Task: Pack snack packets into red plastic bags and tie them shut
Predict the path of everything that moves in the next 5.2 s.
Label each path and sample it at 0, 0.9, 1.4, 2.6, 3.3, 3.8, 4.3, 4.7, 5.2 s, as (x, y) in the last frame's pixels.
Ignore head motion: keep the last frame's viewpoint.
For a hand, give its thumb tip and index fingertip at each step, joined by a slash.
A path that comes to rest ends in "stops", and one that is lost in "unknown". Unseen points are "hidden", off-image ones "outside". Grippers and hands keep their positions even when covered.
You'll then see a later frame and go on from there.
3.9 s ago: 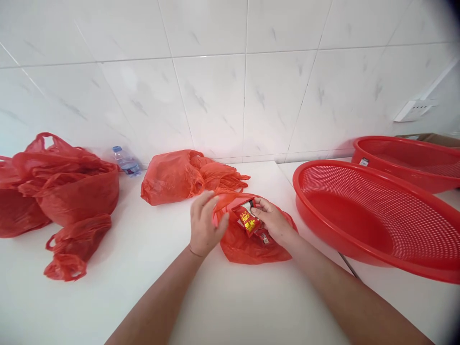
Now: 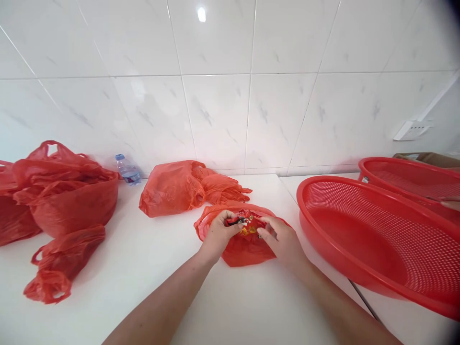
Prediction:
bunch of red, gold and white snack packets: (243, 224) (230, 218) (230, 220) (231, 224) stops
left hand: (244, 224)/(236, 222) (224, 215)/(224, 218) (226, 218)/(225, 215) (227, 219)/(228, 217) stops
right hand: (260, 229)/(258, 220) (268, 232)/(261, 228) (268, 231)/(263, 219) (270, 222)/(264, 220) (257, 241)/(261, 238) (263, 239)/(261, 237) (260, 236)/(258, 225) (256, 235)/(248, 233) (267, 225)/(262, 229)

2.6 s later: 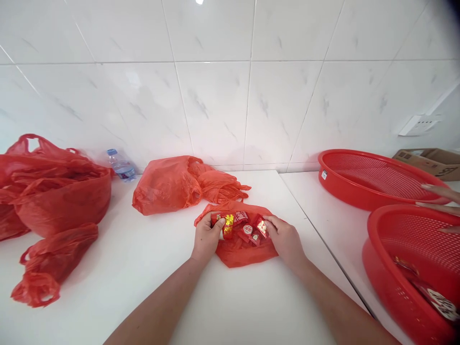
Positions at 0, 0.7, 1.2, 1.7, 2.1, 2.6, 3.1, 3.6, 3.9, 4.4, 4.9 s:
bunch of red, gold and white snack packets: (228, 224) (227, 223) (228, 223) (227, 224) (228, 224) (228, 225) (227, 225) (228, 226) (233, 228) (240, 235) (248, 232)
small red snack packet: (262, 227) (257, 236) (258, 236) (257, 231) (251, 231) (257, 235) (257, 237) (266, 228) stops
left hand: (224, 218)/(225, 216) (225, 219)/(224, 216) (225, 219)/(225, 218) (225, 219)/(225, 216) (225, 219)/(225, 216) (225, 220)/(226, 217) (226, 219)/(226, 217) (225, 220)/(226, 216) (229, 222)/(231, 218) (239, 230)/(241, 225) (234, 228)/(232, 216)
right hand: (269, 222)/(262, 219) (255, 240)/(259, 237) (260, 239)/(258, 237) (257, 235)/(256, 224) (254, 235)/(246, 232) (265, 225)/(260, 229) (264, 227)/(259, 230) (267, 226)/(262, 219) (255, 234)/(250, 235) (246, 245)/(246, 245) (256, 238)/(262, 244)

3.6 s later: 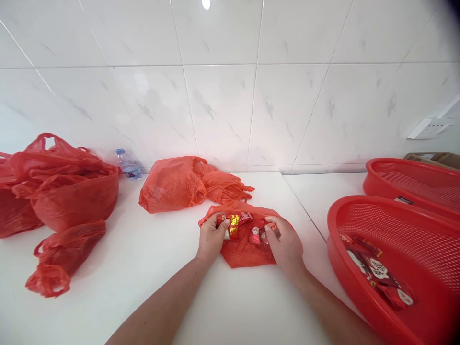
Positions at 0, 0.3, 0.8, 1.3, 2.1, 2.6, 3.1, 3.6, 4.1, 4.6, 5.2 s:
red plastic bag: (246, 247) (246, 247) (246, 247) (246, 247) (248, 245) (248, 229) (252, 228) (250, 233) (250, 236) (258, 229) (260, 226)
bunch of red, gold and white snack packets: (233, 225) (238, 227) (246, 233) (253, 232) (249, 226) (249, 226) (249, 226) (249, 226) (249, 226) hidden hidden
left hand: (229, 219)/(230, 216) (233, 222)/(235, 218) (243, 229)/(245, 225) (238, 228)/(236, 216) (244, 235)/(249, 232) (245, 238)/(251, 238) (227, 223)/(209, 203) (222, 217)/(215, 202) (227, 216)/(226, 218) (211, 207)/(211, 208) (228, 230)/(224, 197)
right hand: (271, 227)/(266, 220) (259, 234)/(254, 235) (250, 245)/(249, 245) (260, 239)/(265, 245) (277, 224)/(272, 225) (272, 242)/(281, 245) (290, 223)/(296, 228) (286, 226)/(279, 215) (285, 226)/(283, 227) (320, 223)/(323, 212) (292, 216)/(313, 201)

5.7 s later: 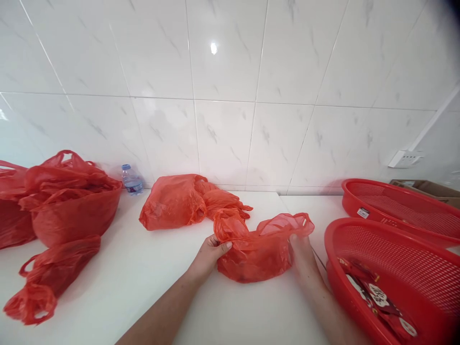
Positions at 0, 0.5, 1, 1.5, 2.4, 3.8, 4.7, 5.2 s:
red plastic bag: (255, 251) (255, 261) (255, 284) (255, 301) (258, 299) (254, 252) (211, 259) (98, 256)
left hand: (232, 243)/(236, 237) (218, 237)/(225, 230) (232, 245)/(234, 243) (258, 267)/(248, 265) (241, 256)/(245, 253) (220, 236)/(218, 241) (228, 276)/(227, 263) (133, 244)/(143, 233)
right hand: (291, 232)/(286, 221) (296, 239)/(278, 236) (277, 245)/(257, 251) (245, 266)/(243, 260) (257, 261)/(250, 250) (288, 244)/(284, 239) (249, 272)/(243, 264) (246, 264)/(239, 260)

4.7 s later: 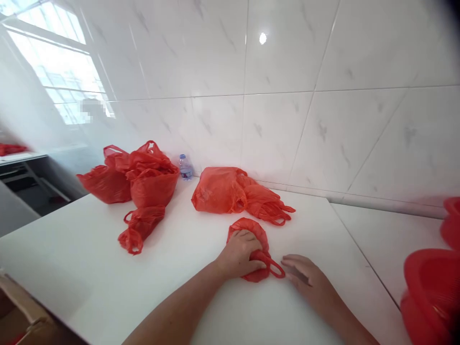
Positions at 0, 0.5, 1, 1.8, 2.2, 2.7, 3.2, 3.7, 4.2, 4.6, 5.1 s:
red plastic bag: (250, 247) (166, 220) (173, 221) stops
red plastic bag: (266, 204) (266, 204) (266, 204) (273, 211) (265, 211) (263, 217) (261, 224) (258, 231) (263, 232) (261, 231) (284, 238)
left hand: (266, 268)/(265, 256) (188, 217)/(195, 210) (260, 222)/(264, 206) (258, 209)/(244, 193) (255, 214)/(254, 202) unknown
right hand: (288, 272)/(281, 262) (284, 263)/(277, 257) (273, 233)/(276, 213) (292, 243)/(297, 257) (277, 243)/(280, 224) (273, 213)/(278, 205) (302, 223)/(301, 228) (260, 259)/(266, 264) (269, 249)/(270, 253) (296, 237)/(299, 243) (327, 232)/(325, 243)

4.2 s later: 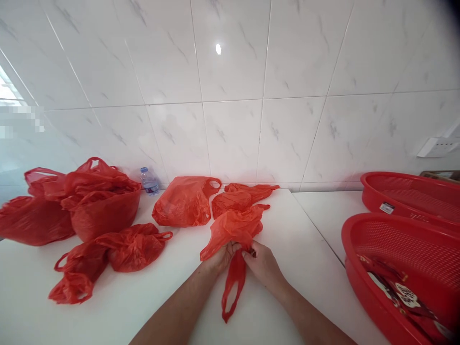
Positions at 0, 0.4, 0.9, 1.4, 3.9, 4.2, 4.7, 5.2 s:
red plastic bag: (236, 235) (235, 235) (256, 236) (256, 234) (238, 253) (254, 257) (249, 248) (250, 248)
left hand: (235, 231)/(236, 231) (215, 219)/(215, 221) (230, 231)/(222, 211) (235, 231)/(238, 232) unknown
right hand: (244, 250)/(246, 254) (265, 232)/(269, 237) (290, 221)/(289, 231) (280, 229)/(278, 226) (261, 246)/(255, 245) (260, 257)/(258, 239) (266, 241)/(263, 232) (262, 257)/(261, 241)

